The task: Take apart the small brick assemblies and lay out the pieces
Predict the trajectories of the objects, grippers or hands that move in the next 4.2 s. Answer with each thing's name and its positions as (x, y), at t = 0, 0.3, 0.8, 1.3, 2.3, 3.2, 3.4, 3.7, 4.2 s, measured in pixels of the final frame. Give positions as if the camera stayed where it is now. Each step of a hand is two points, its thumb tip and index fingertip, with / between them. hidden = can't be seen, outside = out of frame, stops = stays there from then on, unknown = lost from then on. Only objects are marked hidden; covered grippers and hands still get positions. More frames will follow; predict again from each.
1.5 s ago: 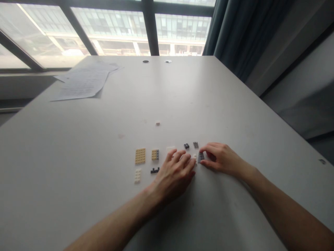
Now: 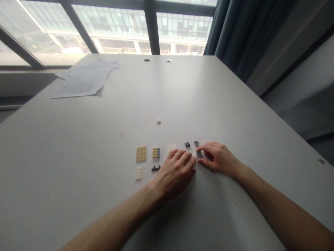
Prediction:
small white brick: (159, 122) (159, 122) (159, 122) (159, 122) (185, 143) (187, 174) (194, 161) (202, 135) (192, 133)
left hand: (193, 169)/(197, 163) (193, 170)/(197, 163) (193, 169)/(197, 162) (193, 167)/(196, 156) (182, 142)/(183, 142) (185, 179)/(191, 182) (167, 180)/(173, 182) (132, 168)/(133, 167) (129, 167)/(131, 166)
right hand: (199, 159)/(198, 153) (201, 161)/(198, 153) (200, 161)/(199, 154) (199, 162)/(197, 153) (199, 158)/(197, 151) (189, 177)/(190, 176) (198, 163)/(197, 163) (203, 135)/(203, 136) (194, 133)/(193, 135)

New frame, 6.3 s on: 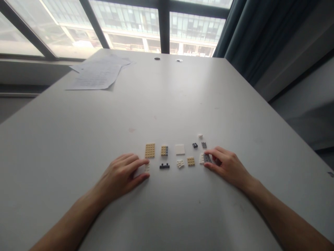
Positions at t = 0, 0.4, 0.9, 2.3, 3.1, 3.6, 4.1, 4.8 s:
white rectangular plate: (147, 167) (147, 169) (147, 168) (193, 156) (202, 158) (202, 158) (202, 158) hidden
left hand: (146, 173)/(149, 164) (146, 174)/(148, 164) (146, 173)/(148, 163) (194, 159)/(192, 152) (202, 163)/(201, 153) (200, 161)/(198, 156) (201, 161)/(200, 154) (207, 175)/(203, 165)
right hand: (206, 163)/(205, 156) (210, 162)/(206, 155) (209, 163)/(205, 154) (201, 162)/(200, 154) (213, 163)/(208, 153) (211, 162)/(208, 154) (210, 162)/(207, 152) (213, 160)/(210, 153)

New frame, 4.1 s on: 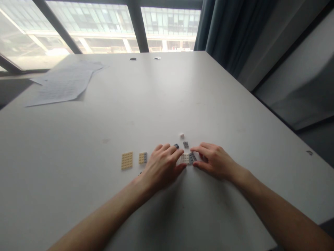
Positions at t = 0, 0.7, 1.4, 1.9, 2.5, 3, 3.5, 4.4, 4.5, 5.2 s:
small white brick: (182, 136) (182, 136) (182, 136) (182, 136) (182, 136) (182, 136) (182, 136) (182, 136) (181, 135) (201, 131)
large tan plate: (127, 160) (127, 160) (127, 160) (127, 160) (127, 160) (127, 160) (127, 160) (127, 164) (128, 165) (138, 135)
left hand: (185, 163)/(183, 156) (191, 177)/(187, 167) (188, 164)/(188, 166) (183, 160)/(183, 158) (188, 163)/(185, 158) (189, 162)/(186, 155) (137, 167)/(138, 159) (130, 168)/(136, 157) (129, 168)/(135, 160) (138, 136)/(139, 134)
right hand: (194, 162)/(191, 152) (197, 159)/(193, 152) (198, 158)/(195, 152) (197, 161)/(194, 155) (196, 162)/(193, 155) (196, 161)/(192, 153) (198, 151)/(195, 147) (185, 136)/(179, 133) (184, 136)/(179, 135) (203, 131)/(200, 132)

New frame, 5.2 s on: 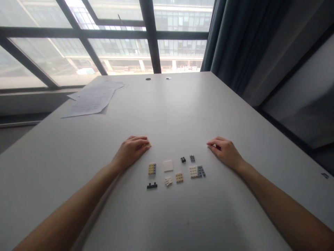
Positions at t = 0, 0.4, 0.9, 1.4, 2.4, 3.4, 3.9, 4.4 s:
small white brick: (208, 145) (211, 142) (214, 139) (211, 141) (212, 142) (215, 141) stops
large tan plate: (149, 146) (200, 141) (206, 139) stops
white square tile: (168, 165) (168, 165) (168, 165) (168, 165) (168, 165) (170, 169) (176, 164) hidden
small black brick: (183, 160) (183, 160) (183, 160) (183, 160) (183, 160) (183, 159) (194, 157) (203, 153)
left hand: (149, 147)/(150, 145) (200, 140)/(201, 142) (206, 143)/(209, 136) (198, 142)/(201, 133) (191, 141)/(192, 129) (169, 170)/(172, 170) (177, 164)/(177, 167) (199, 153)/(199, 155)
right hand: (210, 146)/(207, 146) (212, 142)/(209, 143) (215, 140)/(212, 139) (211, 143)/(207, 139) (212, 142)/(209, 138) (186, 160)/(183, 161) (198, 158)/(193, 159) (206, 154)/(202, 153)

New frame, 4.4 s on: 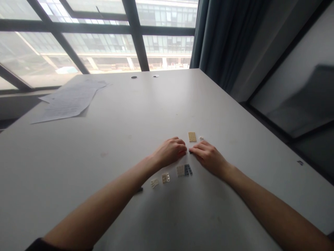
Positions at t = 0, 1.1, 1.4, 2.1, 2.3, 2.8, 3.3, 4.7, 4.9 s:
small black brick: (190, 151) (199, 149) stops
white rectangular plate: (180, 171) (180, 171) (180, 171) (180, 171) (180, 170) (187, 165) (192, 160) stops
small tan plate: (166, 178) (166, 178) (166, 178) (166, 178) hidden hidden hidden (193, 174) (195, 174)
white wedge plate: (183, 170) (183, 170) (183, 170) (183, 170) (183, 170) (189, 165) (195, 160) stops
gray wedge plates: (188, 169) (188, 169) (188, 169) (188, 169) (188, 170) (194, 165) (200, 160) stops
left hand: (186, 152)/(186, 154) (198, 150)/(195, 150) (199, 149)/(196, 150) (188, 157)/(187, 151) (179, 176)/(178, 166) (185, 170)/(183, 166) (183, 167)/(184, 156) (188, 173)/(184, 176) (190, 174)/(187, 176)
right hand: (194, 153)/(189, 152) (204, 153)/(202, 150) (203, 150)/(202, 146) (200, 159)/(198, 152) (192, 175)/(187, 164) (193, 169)/(191, 164) (199, 164)/(196, 156) (195, 177)/(193, 172) (198, 177)/(195, 172)

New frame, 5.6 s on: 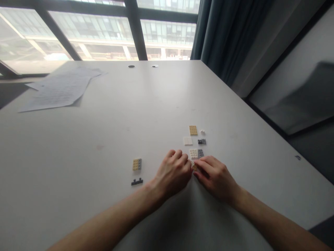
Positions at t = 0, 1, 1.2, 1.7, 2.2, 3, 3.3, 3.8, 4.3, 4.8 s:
tan and gray brick assembly: (137, 165) (137, 165) (137, 165) (137, 165) (137, 165) (137, 165) (138, 167) (167, 150) (178, 143) (178, 143)
small tan plate: (195, 167) (201, 168) stops
left hand: (190, 166)/(187, 169) (197, 178)/(197, 171) (199, 179)/(198, 172) (190, 174)/(192, 167) (142, 163)/(145, 157) (133, 178)/(138, 169) (136, 170)/(142, 164) (166, 152)/(170, 151) (169, 156)/(171, 142) (141, 182)/(145, 175)
right hand: (197, 170)/(193, 164) (204, 171)/(197, 164) (204, 169)/(198, 164) (203, 171)/(198, 163) (205, 170)/(199, 164) (204, 168)/(199, 163) (204, 168)/(199, 163) (204, 165)/(200, 160) (205, 164)/(201, 161) (204, 167)/(200, 163)

